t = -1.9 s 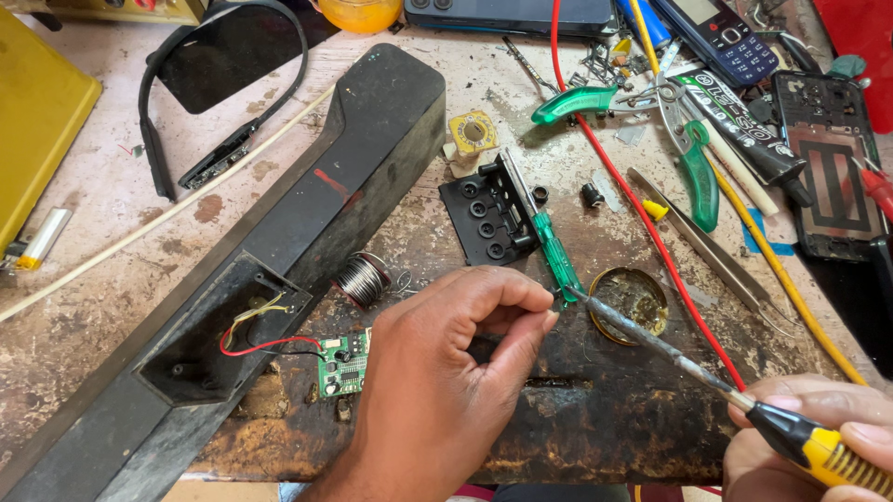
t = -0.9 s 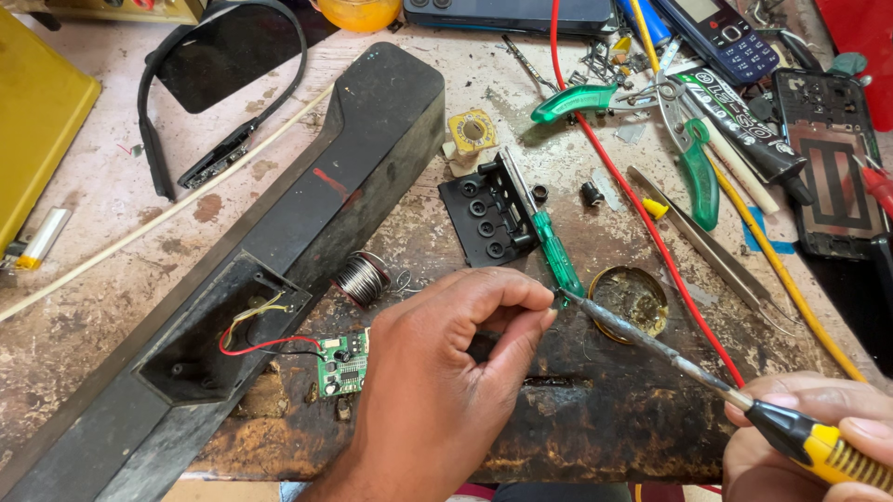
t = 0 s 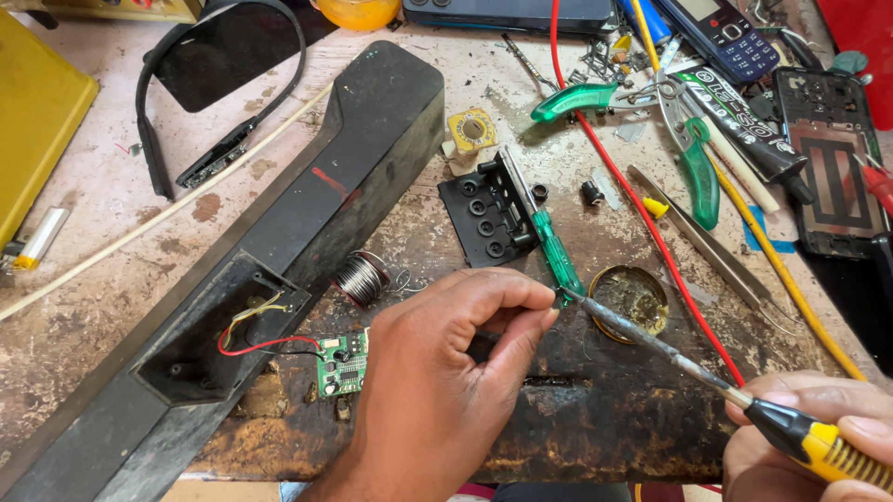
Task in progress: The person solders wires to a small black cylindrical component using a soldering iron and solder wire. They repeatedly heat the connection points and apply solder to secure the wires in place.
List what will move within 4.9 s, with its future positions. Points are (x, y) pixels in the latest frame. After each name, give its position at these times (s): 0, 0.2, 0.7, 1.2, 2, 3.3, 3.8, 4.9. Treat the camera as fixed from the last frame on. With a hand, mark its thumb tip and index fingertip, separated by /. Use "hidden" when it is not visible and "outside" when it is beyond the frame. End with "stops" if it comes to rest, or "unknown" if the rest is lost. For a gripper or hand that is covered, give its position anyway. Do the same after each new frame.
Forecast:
yellow soldering iron: (784, 428) (782, 428) (793, 432) (787, 432) (807, 424) outside outside outside
small black cylindrical component: (558, 301) (559, 301) (556, 297) (550, 300) (543, 304) (551, 305) (536, 310) (551, 315)
left hand: (544, 316)/(539, 297) (543, 315)/(538, 296) (539, 311)/(534, 288) (533, 308)/(533, 281) (527, 306)/(528, 282) (528, 320)/(531, 292) (524, 323)/(524, 292) (540, 333)/(536, 297)
right hand: (852, 475)/(842, 419) (852, 473)/(835, 433) outside/(865, 417) (875, 458)/(838, 416) outside/(841, 432) outside outside (700, 304)/(691, 255)

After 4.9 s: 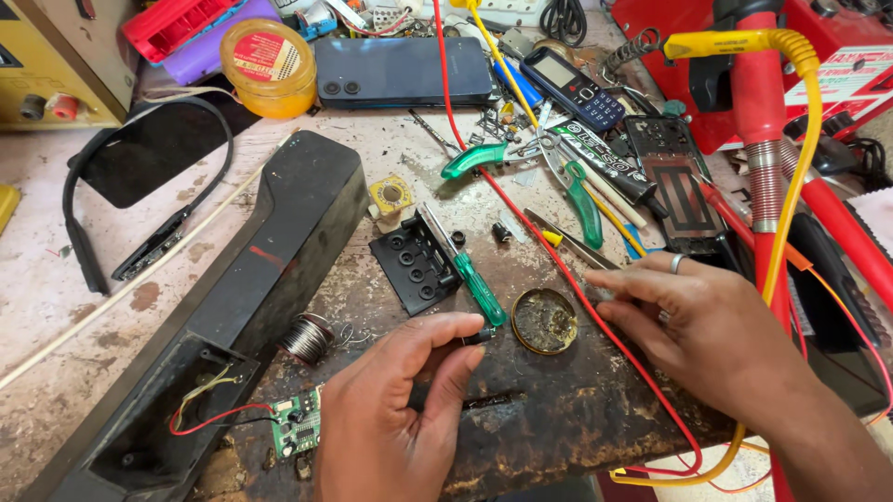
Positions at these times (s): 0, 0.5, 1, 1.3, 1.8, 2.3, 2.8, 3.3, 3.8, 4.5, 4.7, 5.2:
small black cylindrical component: (477, 336) (477, 332) (471, 331) (475, 333) (474, 335) (470, 335) (462, 329) (470, 327) (495, 331) (502, 332) stops
small metal blade piece: (600, 291) (600, 291) hidden hidden hidden hidden hidden (520, 313) (510, 329) stops
left hand: (471, 353)/(463, 323) (475, 349)/(467, 316) (470, 348)/(466, 317) (478, 351)/(470, 321) (474, 354)/(467, 322) (472, 354)/(465, 320) (460, 348)/(457, 308) (470, 345)/(466, 318) (489, 351)/(480, 338) (493, 354)/(488, 343) stops
right hand: (599, 308)/(586, 270) (592, 310)/(565, 268) (594, 310)/(589, 284) (625, 328)/(617, 281) (629, 314)/(625, 281) (647, 323)/(584, 292) (639, 311)/(641, 285) (529, 332)/(535, 307) (526, 331)/(536, 317) stops

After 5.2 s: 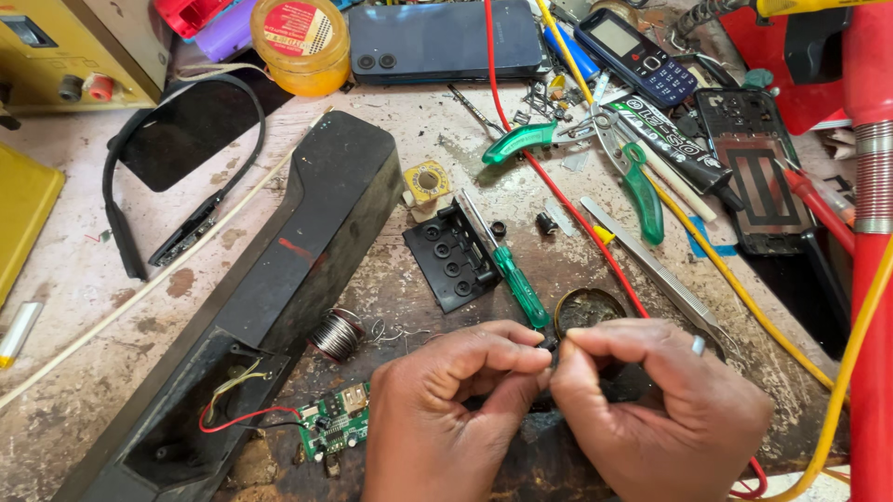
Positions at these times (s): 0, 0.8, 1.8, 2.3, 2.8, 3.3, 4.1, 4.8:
left hand: (536, 371)/(535, 360) (538, 366)/(535, 358) (533, 364)/(527, 342) (536, 368)/(526, 356) stops

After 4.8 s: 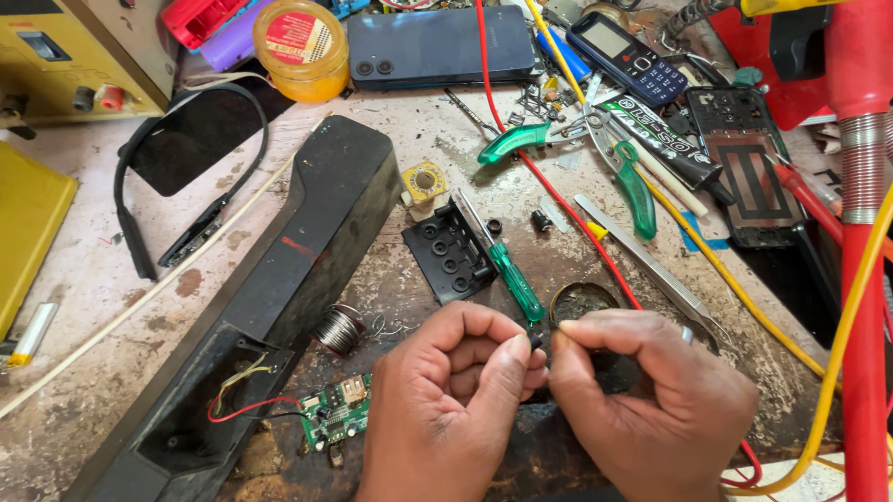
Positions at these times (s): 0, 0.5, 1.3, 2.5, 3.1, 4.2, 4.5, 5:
small metal blade piece: (551, 329) (544, 336) (547, 344) (551, 339) (552, 338) (553, 335) (558, 341) (609, 277)
left hand: (518, 345)/(518, 341) (515, 344)/(516, 343) (519, 346)/(520, 341) (515, 349)/(516, 344) (519, 350)/(521, 345) (528, 362)/(522, 347) (533, 367)/(525, 353) (523, 352)/(516, 327)
right hand: (564, 337)/(579, 329) (559, 343)/(574, 335) (558, 343)/(571, 332) (560, 342)/(575, 337) (563, 343)/(579, 338) (564, 344)/(579, 340) (566, 341)/(582, 336) (614, 283)/(621, 259)

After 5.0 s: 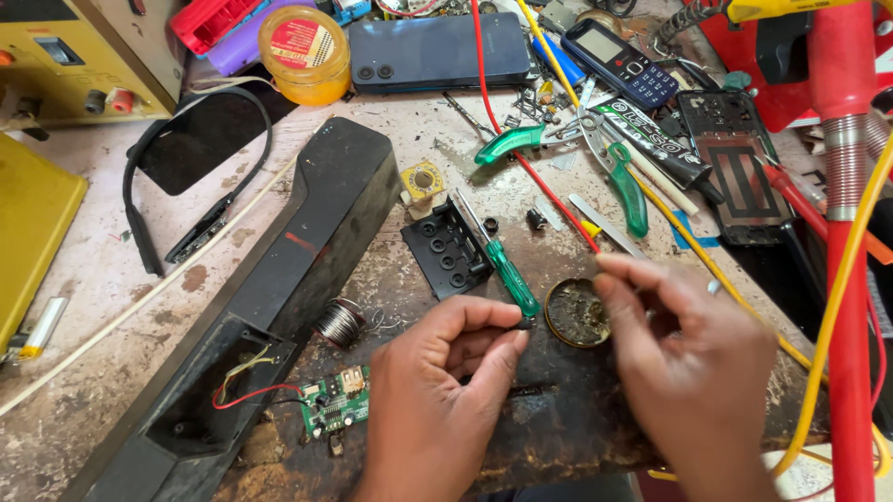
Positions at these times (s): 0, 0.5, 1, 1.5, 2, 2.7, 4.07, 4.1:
small black cylindrical component: (525, 323) (546, 335) hidden hidden hidden hidden (592, 289) (582, 284)
small metal blade piece: (592, 265) (602, 264) (613, 263) (624, 262) stops
left hand: (515, 344)/(509, 320) (539, 355)/(536, 309) (596, 323)/(606, 300) (605, 319)/(618, 296) (603, 320)/(615, 299) (605, 326)/(604, 305) (580, 309)/(575, 280) (571, 306)/(565, 275)
right hand: (602, 276)/(609, 253) (591, 372)/(588, 271) (589, 362)/(602, 286) (592, 360)/(607, 284) (591, 360)/(611, 284) (637, 350)/(639, 286) (615, 361)/(621, 289) (618, 360)/(622, 288)

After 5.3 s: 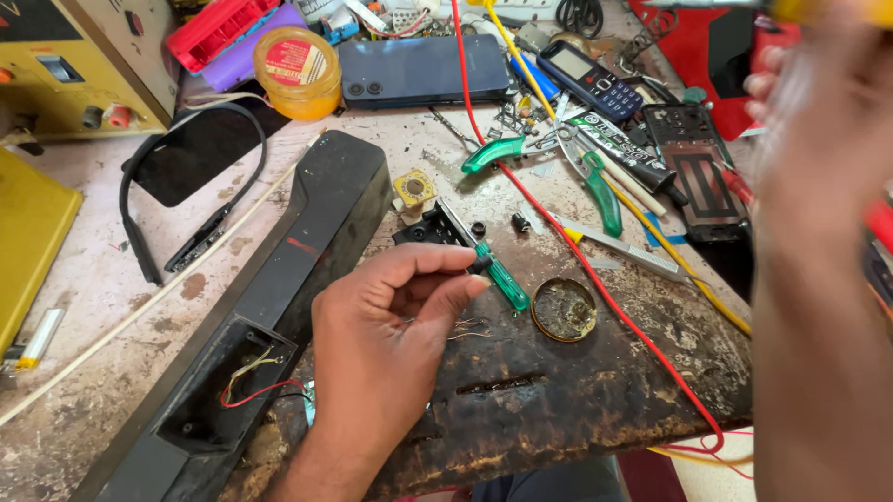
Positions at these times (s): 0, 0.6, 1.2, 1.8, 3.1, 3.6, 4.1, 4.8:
yellow soldering iron: (795, 7) (697, 345) (652, 346) (580, 330) (695, 374) (679, 398) (667, 422) (662, 429)
small black cylindrical component: (480, 265) (448, 284) (432, 302) (409, 323) (458, 316) (461, 315) stops
left hand: (466, 286)/(469, 260) (433, 300)/(428, 276) (418, 325)/(409, 294) (408, 349)/(396, 323) (454, 336)/(441, 310) (457, 341)/(446, 315) (456, 342)/(447, 312) (460, 334)/(452, 310)
right hand: (820, 47)/(788, 59) (756, 355)/(743, 346) (702, 359)/(699, 361) (624, 324)/(614, 326) (756, 375)/(740, 364) (734, 418)/(726, 383) (726, 398)/(685, 395) (721, 420)/(680, 407)

